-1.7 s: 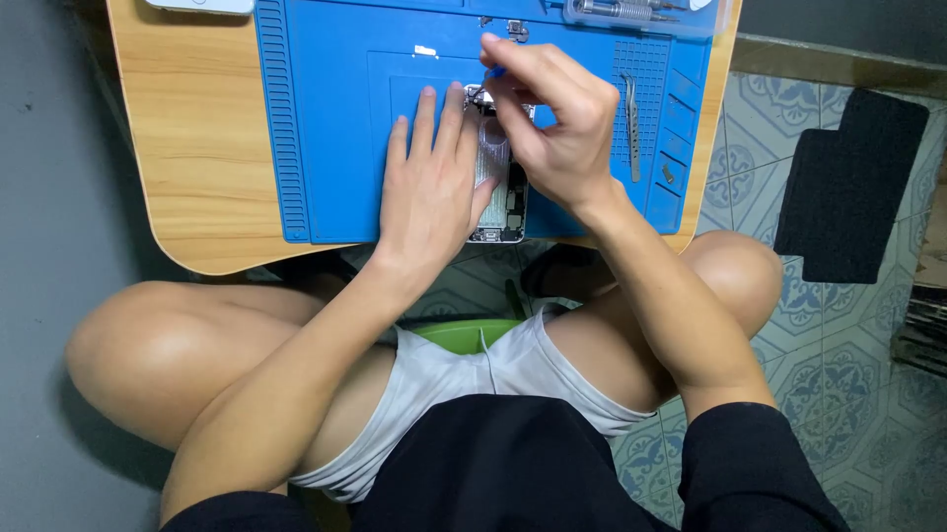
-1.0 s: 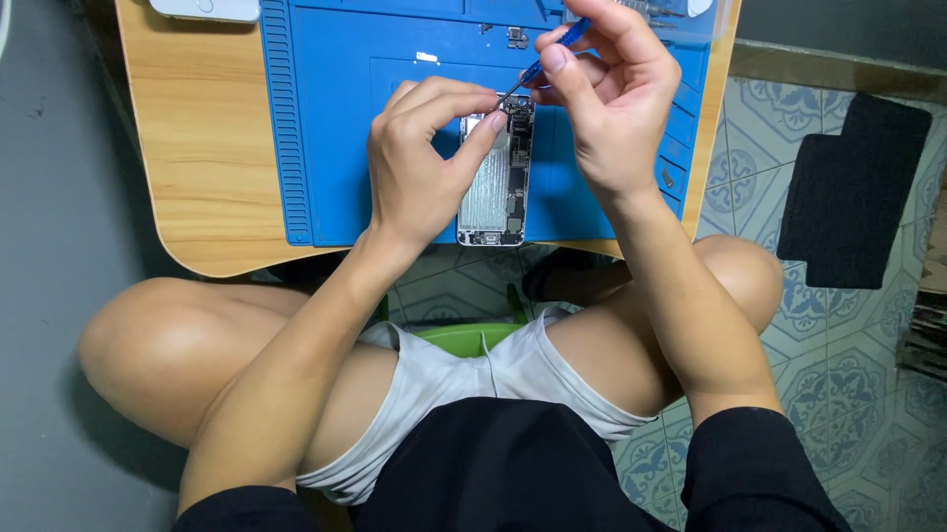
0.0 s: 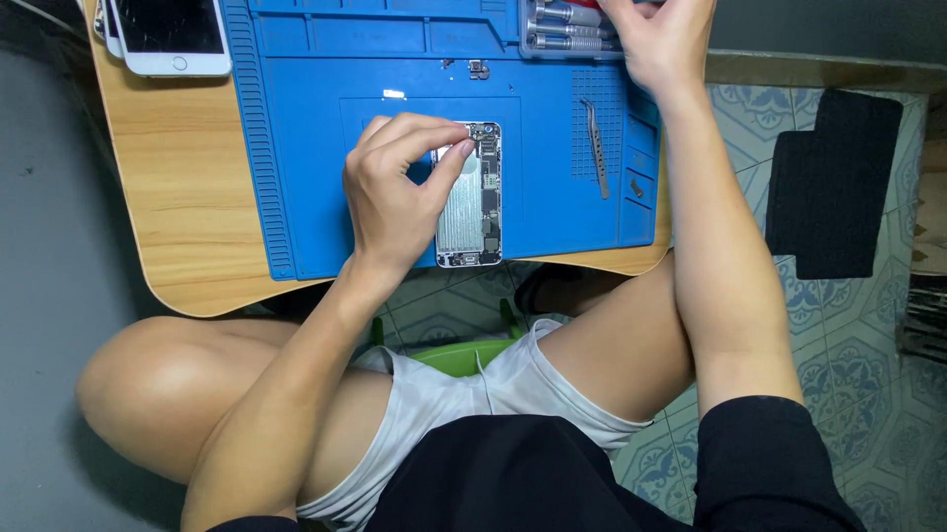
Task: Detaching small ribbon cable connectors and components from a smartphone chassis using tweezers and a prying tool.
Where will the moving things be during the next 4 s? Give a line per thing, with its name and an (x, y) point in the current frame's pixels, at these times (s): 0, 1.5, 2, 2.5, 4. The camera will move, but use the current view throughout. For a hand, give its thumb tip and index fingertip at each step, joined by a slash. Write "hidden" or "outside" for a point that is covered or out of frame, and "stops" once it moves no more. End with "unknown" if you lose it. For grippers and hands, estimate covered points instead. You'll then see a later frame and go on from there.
curved metal tweezers: (596, 149) (580, 116) (591, 93) (580, 113) (577, 120)
left hand: (469, 140)/(467, 137) (469, 132)/(457, 138) (473, 143)/(464, 147) (474, 144)/(462, 145) (485, 158)/(466, 162)
right hand: outside (587, 118)/(584, 71) (556, 105)/(554, 98) (541, 124)/(540, 113) (537, 129)/(536, 127)

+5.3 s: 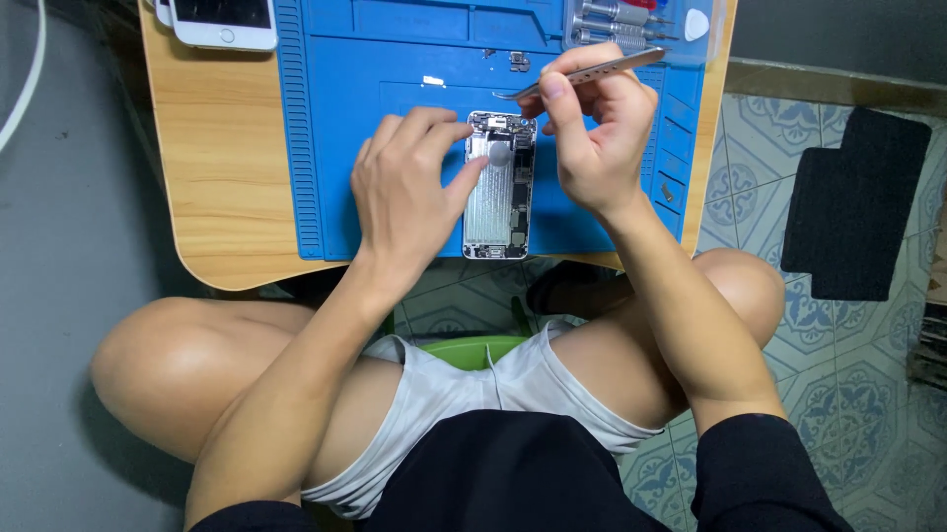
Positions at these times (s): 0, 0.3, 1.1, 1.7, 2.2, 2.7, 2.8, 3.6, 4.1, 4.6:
blue-handled screwdriver: hidden outside outside outside outside outside outside outside outside (574, 83)
curved metal tweezers: (586, 75) (472, 49) (457, 49) (522, 34) (633, 134) (622, 127) (624, 120) stops
left hand: (487, 158)/(469, 131) (487, 192)/(470, 149) (485, 191)/(464, 163) (486, 192)/(474, 148) (495, 192)/(475, 139) (499, 189)/(476, 136) stops
right hand: (550, 76)/(544, 79) (460, 48)/(454, 53) (447, 49)/(444, 58) (502, 32)/(495, 22) (636, 137)/(624, 120) (628, 140)/(618, 121) (643, 112)/(623, 98) outside outside (569, 81)/(566, 78)

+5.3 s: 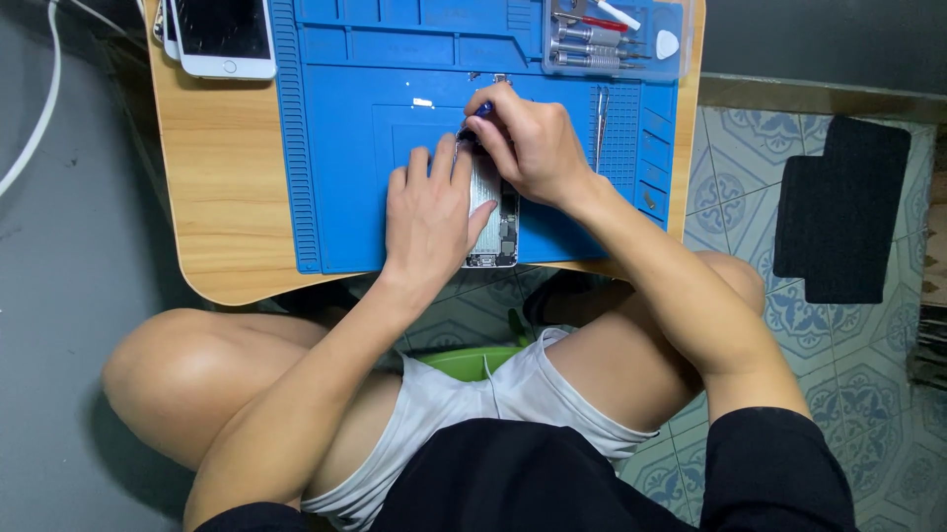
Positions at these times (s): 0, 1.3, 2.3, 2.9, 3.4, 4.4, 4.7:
right hand: (473, 119)/(472, 115) (473, 127)/(473, 120) (468, 120)/(453, 91) (474, 116)/(449, 105) (470, 113)/(457, 97) (478, 107)/(465, 87) (480, 107)/(467, 84)

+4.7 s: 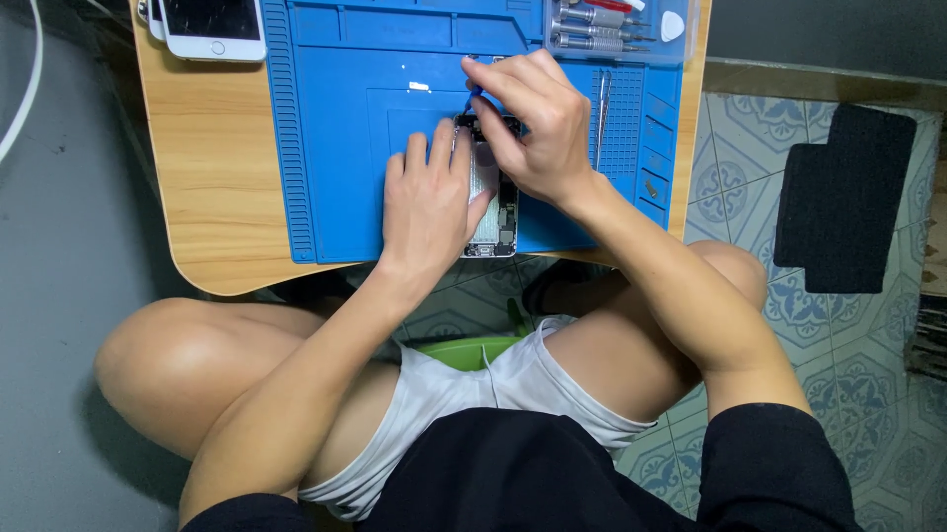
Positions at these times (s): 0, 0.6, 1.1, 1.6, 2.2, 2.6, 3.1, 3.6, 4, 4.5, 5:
blue-handled screwdriver: (473, 96) (473, 106) (496, 83) (528, 80) (604, 18) outside outside outside stops
curved metal tweezers: (601, 120) (601, 120) (601, 120) (601, 120) (601, 120) (601, 120) (601, 120) (601, 120) (601, 120) (595, 131) (576, 122)
left hand: (488, 187)/(460, 131) (487, 187)/(458, 145) (489, 191)/(460, 135) (485, 139)/(484, 126) (486, 135)/(487, 131) (490, 121)/(493, 118) (482, 126)/(495, 119) (475, 118)/(481, 118) stops
right hand: (477, 91)/(464, 67) (473, 104)/(456, 84) (492, 85)/(489, 47) (516, 82)/(525, 38) (592, 7)/(602, 3) outside outside (591, 41)/outside (588, 84)/(613, 113) (598, 94)/(576, 96) (540, 137)/(572, 95)

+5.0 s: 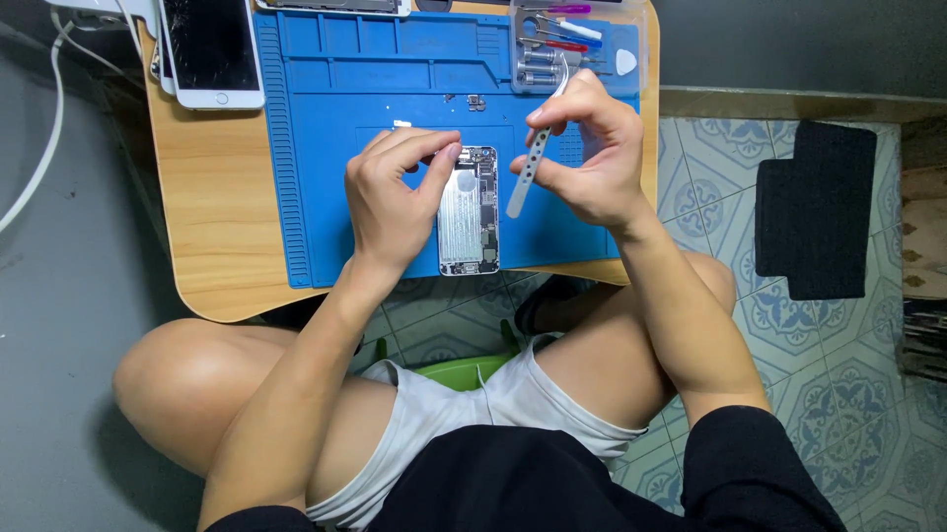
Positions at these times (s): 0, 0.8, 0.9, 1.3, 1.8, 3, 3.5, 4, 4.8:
curved metal tweezers: (537, 145) (548, 161) (545, 163) (540, 165) (539, 164) (524, 134) (450, 100) (426, 106) (424, 105)
left hand: (454, 145)/(460, 140) (465, 151)/(470, 143) (466, 150)/(471, 142) (464, 149)/(469, 142) (466, 152)/(471, 145) (457, 176)/(446, 144) (457, 231)/(447, 183) (458, 231)/(445, 186) (459, 230)/(444, 191)
right hand: (510, 160)/(533, 122) (506, 158)/(501, 155) (501, 157)/(499, 159) (495, 160)/(493, 159) (493, 160)/(492, 159) (490, 130)/(487, 126) (431, 99)/(420, 98) (413, 106)/(402, 94) (411, 106)/(402, 95)

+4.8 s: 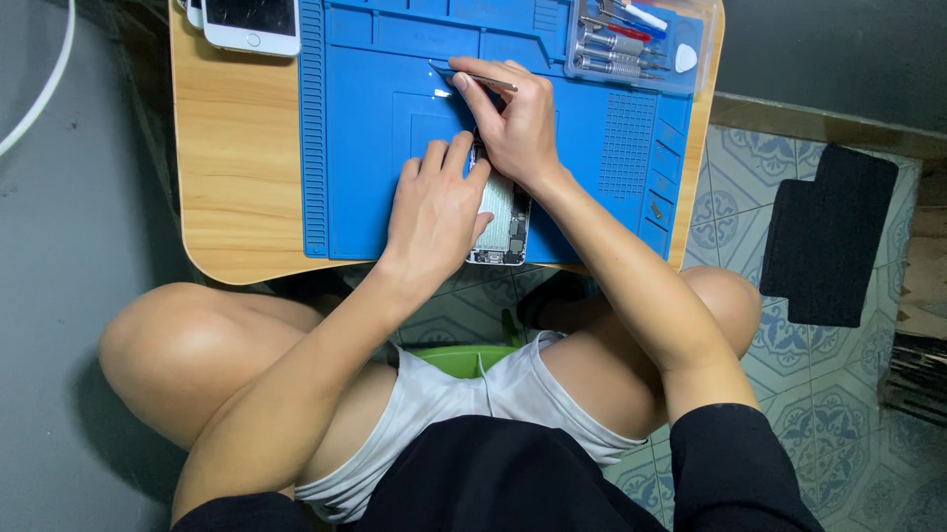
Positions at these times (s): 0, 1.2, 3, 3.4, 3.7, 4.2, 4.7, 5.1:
blue-handled screwdriver: (633, 22) (633, 22) hidden hidden (542, 113) (527, 105) (514, 119) (512, 121)
curved metal tweezers: (476, 77) (616, 148) (628, 128) stops
left hand: (487, 216)/(479, 173) (506, 206)/(482, 145) stops
right hand: (460, 76)/(451, 63) (615, 141)/(599, 136) unknown

